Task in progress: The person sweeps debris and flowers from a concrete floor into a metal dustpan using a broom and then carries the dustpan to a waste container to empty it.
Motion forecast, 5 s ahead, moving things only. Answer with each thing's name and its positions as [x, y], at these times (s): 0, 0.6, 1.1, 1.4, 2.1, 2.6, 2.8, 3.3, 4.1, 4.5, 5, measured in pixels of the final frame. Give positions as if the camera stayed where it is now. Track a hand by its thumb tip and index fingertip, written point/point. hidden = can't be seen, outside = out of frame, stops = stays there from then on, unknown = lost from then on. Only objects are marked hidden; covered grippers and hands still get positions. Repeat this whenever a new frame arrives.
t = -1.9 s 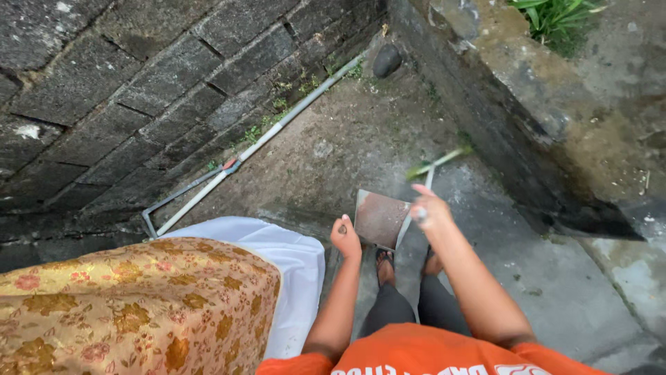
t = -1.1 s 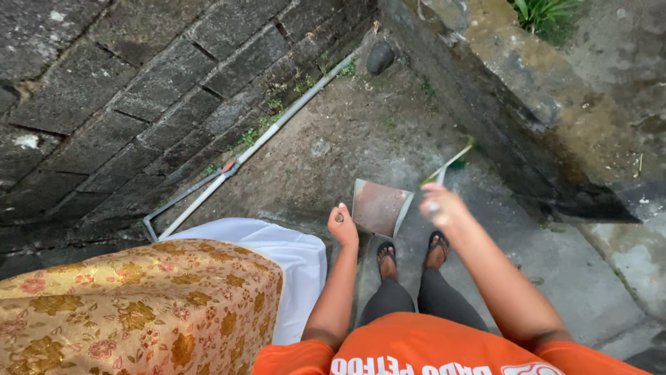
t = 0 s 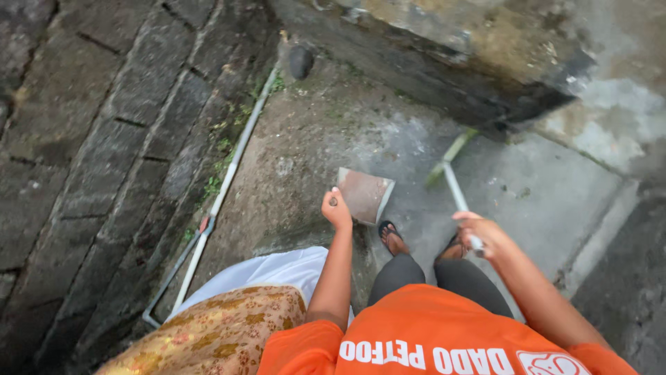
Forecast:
green broom with white handle: [455, 187] [530, 206] [651, 203] [618, 309] [626, 262] [642, 183] [655, 217] outside outside outside outside
rusty metal dustpan with long handle: [363, 196] [421, 201] [510, 227] [540, 229] [481, 226] [516, 227] [537, 235] [595, 234] [665, 171] [664, 133] outside
left hand: [335, 188]/[337, 202] [391, 193]/[389, 208] [472, 204]/[464, 219] [489, 205]/[482, 220] [460, 208]/[453, 223] [478, 215]/[471, 229] [503, 218]/[494, 232] [565, 216]/[554, 230] [647, 159]/[632, 172] [660, 133]/[645, 148] outside
right hand: [460, 221]/[454, 214] [568, 242]/[568, 234] [608, 290]/[601, 272] [586, 319]/[583, 310] [590, 300]/[585, 292] [643, 225]/[647, 215] [618, 278]/[618, 265] outside outside outside outside

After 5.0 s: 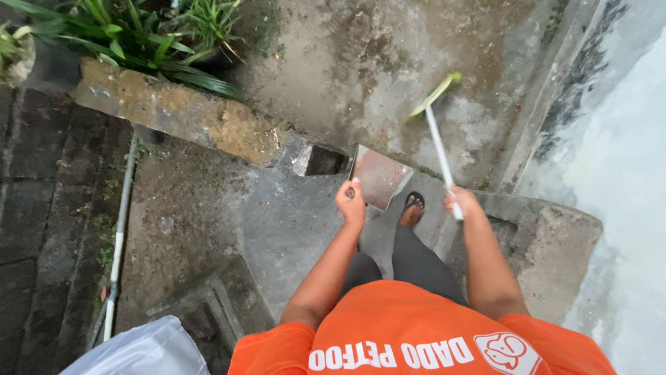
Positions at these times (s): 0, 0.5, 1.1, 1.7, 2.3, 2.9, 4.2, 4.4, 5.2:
green broom with white handle: [436, 135] [451, 152] [436, 141] [418, 107] [420, 64] [388, 67] outside outside outside
rusty metal dustpan with long handle: [379, 177] [384, 154] [378, 107] [348, 69] [309, 49] [294, 23] [315, 37] [304, 33] [270, 32]
left hand: [357, 181]/[356, 193] [357, 156]/[358, 171] [323, 95]/[330, 116] [282, 58]/[298, 80] [239, 33]/[251, 56] [238, 22]/[254, 40] [283, 43]/[294, 52] [275, 45]/[286, 54] [257, 32]/[265, 41]
right hand: [447, 181]/[441, 185] [445, 187]/[447, 188] [481, 189]/[480, 190] [451, 159]/[449, 150] [446, 107]/[446, 111] [438, 67]/[439, 70] outside [367, 3]/[365, 4] outside

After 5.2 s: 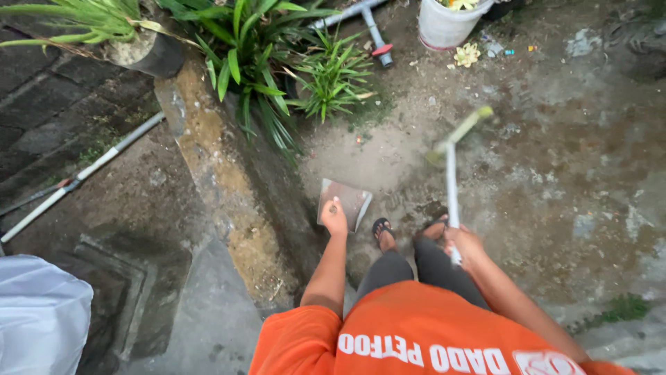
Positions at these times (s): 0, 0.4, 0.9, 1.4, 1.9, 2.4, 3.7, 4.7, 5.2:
green broom with white handle: [452, 172] [397, 152] [531, 199] [455, 171] [608, 202] [500, 72] [593, 71] [618, 23] [636, 27]
rusty metal dustpan with long handle: [346, 203] [373, 188] [395, 188] [395, 180] [430, 157] [468, 116] [503, 27] [568, 47] [593, 31]
pale yellow flower: [466, 55] [466, 55] [466, 55] [466, 55] [466, 55] [466, 55] [539, 121] [569, 188] [569, 188]
left hand: [336, 192]/[335, 204] [333, 179]/[338, 194] [361, 167]/[364, 180] [373, 156]/[376, 167] [391, 133]/[391, 150] [423, 103]/[425, 113] [483, 7]/[476, 24] [545, 9]/[540, 24] [552, 3]/[547, 20]
right hand: [445, 232]/[446, 228] [427, 187]/[428, 189] [528, 239]/[529, 242] [478, 233]/[471, 225] [579, 245]/[577, 243] [514, 113]/[511, 114] [569, 101]/[567, 103] [589, 73]/[589, 75] [588, 80]/[588, 74]

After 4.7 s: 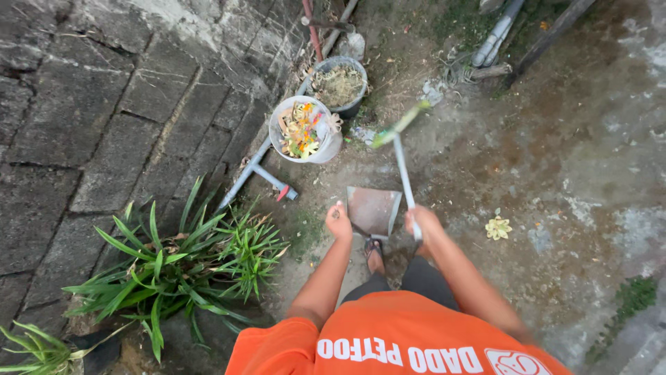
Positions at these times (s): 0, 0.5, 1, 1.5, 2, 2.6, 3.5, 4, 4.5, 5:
green broom with white handle: [402, 164] [416, 160] [434, 167] [392, 168] [391, 184] [520, 248] [504, 271] [456, 252] [545, 317] [481, 265]
rusty metal dustpan with long handle: [373, 211] [382, 191] [364, 215] [351, 218] [353, 221] [346, 237] [376, 228] [413, 236] [398, 232] [387, 231]
small blue wrapper: [384, 135] [384, 135] [384, 135] [395, 136] [586, 242] stops
small orange wrapper: [395, 122] [395, 122] [395, 122] [395, 122] [395, 122] [586, 180] outside stops
left hand: [338, 198]/[342, 208] [340, 192]/[345, 202] [329, 202]/[334, 212] [319, 210]/[325, 223] [315, 220]/[321, 233] [313, 223]/[316, 239] [346, 208]/[347, 221] [365, 205]/[366, 221] [359, 205]/[361, 218] [358, 194]/[356, 209]
right hand: [408, 208]/[408, 210] [410, 214]/[407, 209] [426, 203]/[426, 205] [416, 203]/[417, 205] [406, 233]/[407, 233] [515, 281]/[512, 284] [487, 332]/[488, 326] [460, 313]/[457, 306] [505, 363]/[514, 351] [493, 314]/[492, 316]

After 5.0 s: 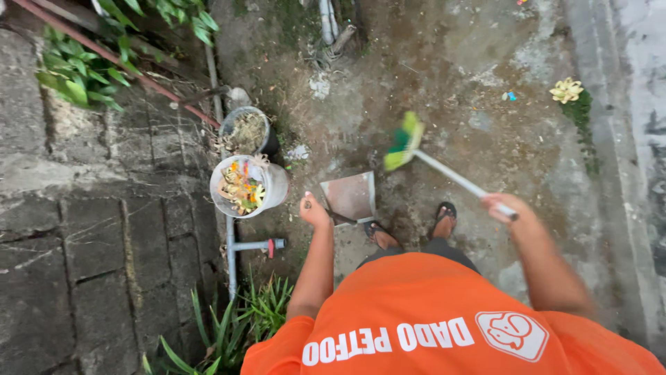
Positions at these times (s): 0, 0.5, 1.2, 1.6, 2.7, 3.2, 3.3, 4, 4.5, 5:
green broom with white handle: [439, 168] [429, 120] [529, 93] [432, 41] outside outside outside outside outside outside
rusty metal dustpan with long handle: [349, 198] [348, 171] [398, 86] [403, 56] outside outside outside outside outside [389, 1]
left hand: [305, 189]/[313, 202] [312, 158]/[318, 169] [350, 82]/[356, 97] [364, 45]/[369, 59] outside outside outside/[386, 4] [360, 9]/[365, 20] [357, 13]/[363, 22] [367, 6]/[371, 13]
right hand: [476, 195]/[477, 197] [449, 171]/[446, 162] [536, 136]/[535, 135] [464, 77]/[458, 74] [481, 12]/[481, 12] outside outside outside outside outside

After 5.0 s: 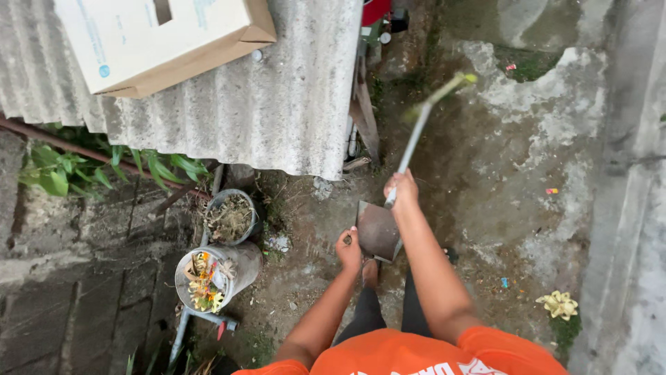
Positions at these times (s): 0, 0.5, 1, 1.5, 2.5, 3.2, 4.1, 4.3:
green broom with white handle: [417, 130] [476, 152] [446, 141] [410, 140] [430, 174] [487, 155] [614, 191] [583, 145]
rusty metal dustpan with long handle: [378, 230] [386, 223] [392, 222] [391, 230] [396, 243] [422, 230] [519, 154] [518, 123]
left hand: [354, 225]/[356, 234] [355, 226]/[355, 238] [363, 223]/[362, 236] [368, 223]/[367, 235] [373, 230]/[368, 241] [396, 209]/[390, 222] [475, 109]/[469, 127] [485, 81]/[478, 100]
right hand: [403, 169]/[402, 170] [420, 184]/[437, 175] [439, 169]/[440, 170] [396, 192]/[403, 182] [429, 207]/[428, 209] [479, 193]/[483, 192] [583, 246]/[582, 251] [552, 209]/[555, 214]

